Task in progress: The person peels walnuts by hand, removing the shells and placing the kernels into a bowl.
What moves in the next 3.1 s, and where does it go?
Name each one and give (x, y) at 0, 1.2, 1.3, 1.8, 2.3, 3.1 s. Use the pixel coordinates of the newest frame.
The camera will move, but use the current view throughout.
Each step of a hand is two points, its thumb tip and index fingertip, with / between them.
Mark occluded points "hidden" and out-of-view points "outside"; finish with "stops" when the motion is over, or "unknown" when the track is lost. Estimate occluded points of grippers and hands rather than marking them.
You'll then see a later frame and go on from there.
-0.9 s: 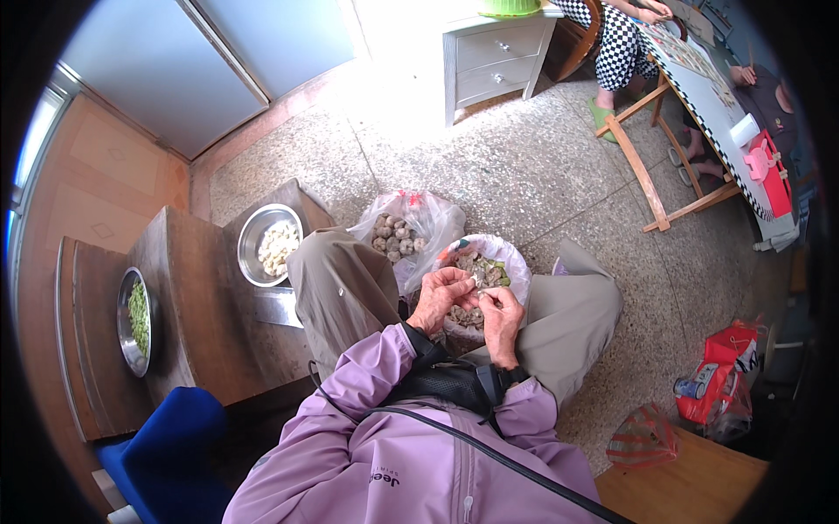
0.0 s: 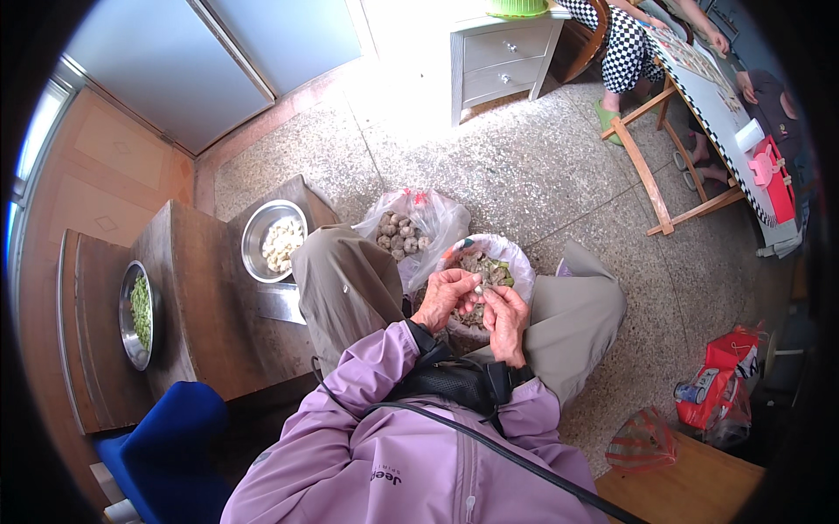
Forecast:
left hand: (476, 276)/(477, 287) (478, 283)/(477, 297) (480, 286)/(482, 295) (469, 288)/(481, 282) (477, 289)/(483, 288) (477, 294)/(478, 293)

